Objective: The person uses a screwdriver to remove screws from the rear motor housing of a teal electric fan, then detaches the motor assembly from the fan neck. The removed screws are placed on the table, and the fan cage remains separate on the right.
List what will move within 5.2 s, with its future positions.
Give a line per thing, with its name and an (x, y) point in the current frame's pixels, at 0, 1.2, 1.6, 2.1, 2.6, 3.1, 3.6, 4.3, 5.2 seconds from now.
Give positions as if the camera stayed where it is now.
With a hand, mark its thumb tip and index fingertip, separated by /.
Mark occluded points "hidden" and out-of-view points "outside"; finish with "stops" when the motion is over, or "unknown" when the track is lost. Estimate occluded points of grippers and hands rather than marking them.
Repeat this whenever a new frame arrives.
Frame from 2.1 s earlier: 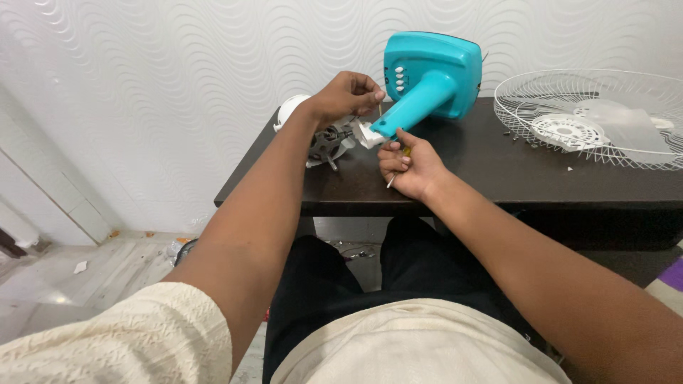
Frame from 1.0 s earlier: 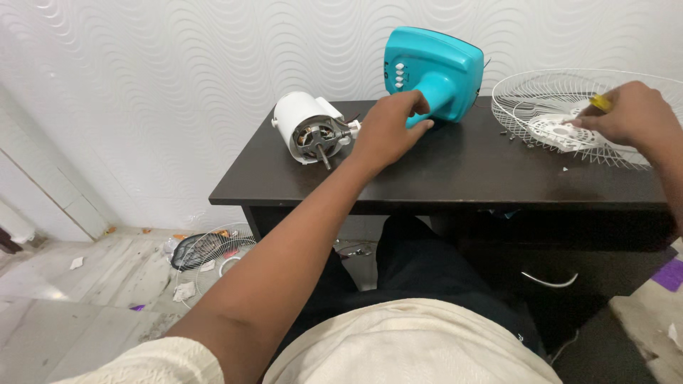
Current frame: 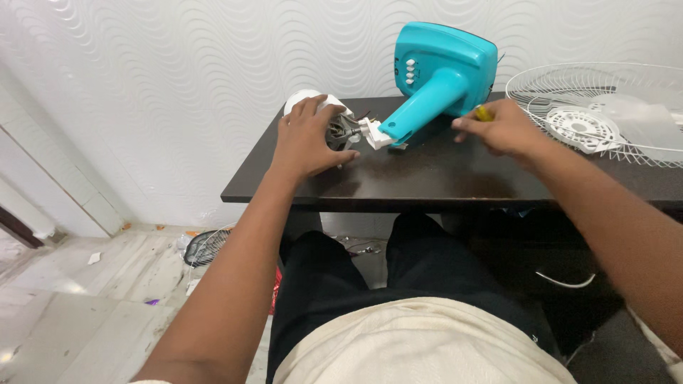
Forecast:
teal fan base with neck: (443, 83) (435, 79) (431, 76) (433, 81) (426, 71) (422, 67) (426, 65) stops
white fan motor assembly: (323, 121) (301, 118) (300, 119) (299, 119) (300, 125) stops
yellow-handled screwdriver: (483, 114) (419, 117) (420, 121) (417, 125) (414, 130) (411, 134) (413, 116) (419, 131) (413, 117)
white tilt-lock knob: (399, 146) (393, 136) (394, 132) (398, 140) (397, 130) (392, 125) (392, 123) (395, 118) (392, 122)
left hand: (352, 161)/(340, 113) (379, 147)/(364, 125) (379, 136)/(370, 115) (398, 141)/(385, 103) (394, 124)/(381, 96) (392, 116)/(378, 93) stops
right hand: (456, 124)/(463, 135) (398, 122)/(403, 124) (402, 128)/(402, 119) (403, 135)/(399, 128) (396, 127)/(396, 127) (398, 116)/(394, 128) (398, 126)/(394, 122) (407, 116)/(400, 128) (394, 130)/(398, 120)

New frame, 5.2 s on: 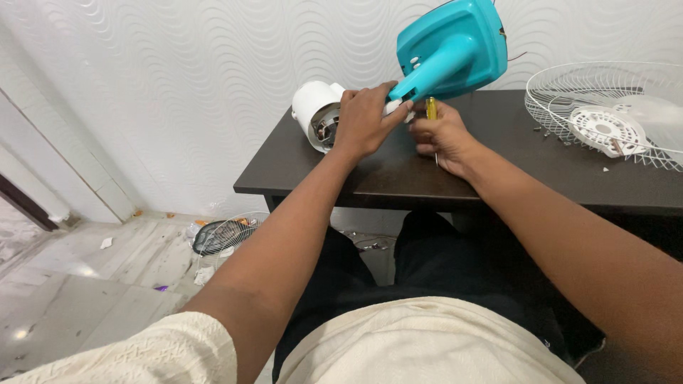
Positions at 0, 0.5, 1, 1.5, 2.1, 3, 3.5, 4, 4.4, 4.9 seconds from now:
yellow-handled screwdriver: (431, 112) (431, 114) (430, 111) (429, 116) (425, 128) (427, 128) (425, 126) (425, 123) (426, 128) (444, 111)
right hand: (411, 124)/(415, 114) (418, 112)/(412, 119) (415, 114)/(412, 118) (408, 124)/(406, 120) (409, 112)/(407, 128) (415, 111)/(412, 122) (411, 117)/(409, 117) (412, 106)/(407, 117) (412, 107)/(409, 114) (421, 121)/(418, 118)

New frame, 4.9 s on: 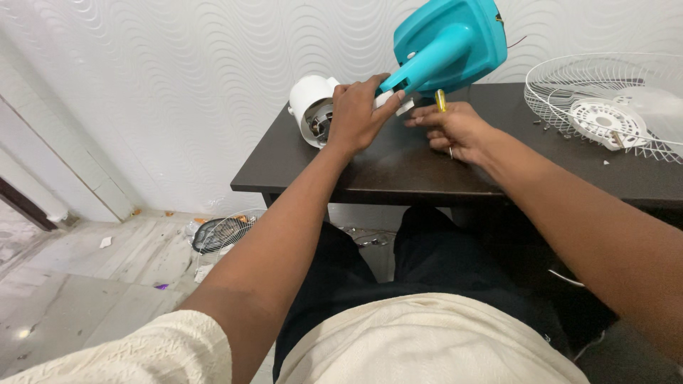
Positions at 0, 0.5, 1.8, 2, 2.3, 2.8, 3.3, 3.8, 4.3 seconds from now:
yellow-handled screwdriver: (442, 106) (428, 120) (425, 107) (435, 101) (422, 119) (428, 118) (423, 113) (430, 122) (422, 125)
right hand: (419, 116)/(416, 113) (416, 100)/(406, 112) (408, 115)/(401, 123) (413, 116)/(408, 112) (408, 102)/(404, 116) (409, 102)/(408, 109) (410, 101)/(407, 109) (411, 102)/(409, 107) (408, 102)/(406, 116)

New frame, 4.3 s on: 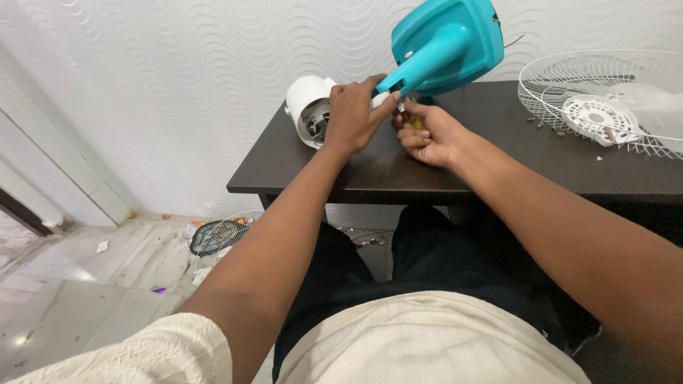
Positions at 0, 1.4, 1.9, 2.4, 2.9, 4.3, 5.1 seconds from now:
yellow-handled screwdriver: (417, 124) (416, 125) (412, 125) (430, 113) (416, 127) (428, 98) (427, 98)
left hand: (399, 97)/(387, 81) (399, 95)/(387, 80) (399, 95)/(386, 80) (396, 94)/(386, 81) (397, 96)/(386, 80) (393, 128)/(387, 108) (392, 131)/(392, 106)
right hand: (403, 101)/(401, 115) (405, 100)/(398, 111) (403, 98)/(397, 109) (423, 94)/(414, 108) (406, 111)/(400, 118) (410, 106)/(412, 95) (401, 112)/(412, 101)

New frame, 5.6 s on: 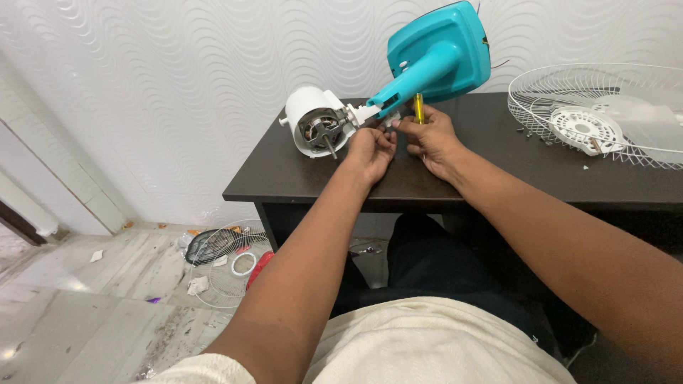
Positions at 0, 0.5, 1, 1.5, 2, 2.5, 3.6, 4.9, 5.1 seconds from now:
left hand: (386, 143)/(386, 119) (397, 143)/(408, 115) (392, 135)/(400, 118) (390, 124)/(404, 120) (389, 126)/(388, 122) (388, 132)/(378, 116) (373, 125)/(380, 123) (389, 126)/(385, 123) (383, 127)/(385, 124)
right hand: (393, 124)/(403, 114) (393, 123)/(403, 115) (395, 123)/(402, 117) (412, 107)/(409, 115) (407, 109)/(412, 114) (398, 129)/(408, 115) (412, 116)/(416, 114) (406, 121)/(411, 113) (405, 121)/(413, 112)

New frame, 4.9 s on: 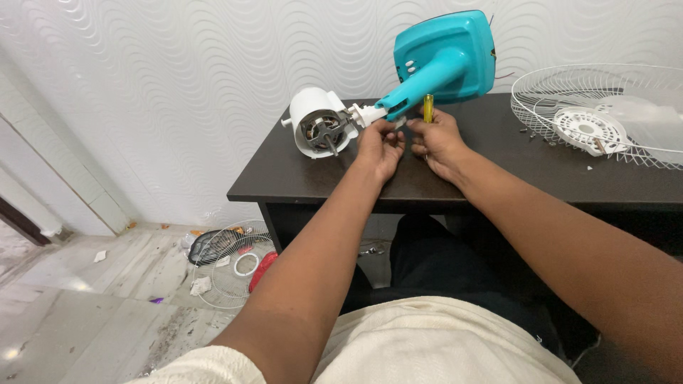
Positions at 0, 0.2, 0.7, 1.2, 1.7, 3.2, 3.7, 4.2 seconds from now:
teal fan base with neck: (443, 67) (443, 68) (438, 68) (433, 68) (427, 71) (427, 67) (424, 66) (425, 50)
yellow-handled screwdriver: (428, 110) (430, 108) (427, 111) (425, 107) (422, 113) (437, 104) (420, 104) (418, 98)
white tilt-lock knob: (400, 123) (398, 124) (401, 124) (397, 125) (398, 129) hidden (402, 105) (387, 84)
left hand: (392, 125)/(388, 122) (385, 127)/(388, 123) (381, 126)/(388, 121) (389, 126)/(388, 118) (392, 122)/(385, 114) (426, 92)/(397, 90) (415, 78)/(391, 80) (382, 48)/(372, 73)
right hand: (409, 120)/(414, 112) (408, 121)/(416, 112) (396, 126)/(411, 116) (411, 121)/(416, 117) (394, 134)/(399, 122) (412, 121)/(414, 111) (407, 109)/(406, 109) (392, 108)/(398, 98)

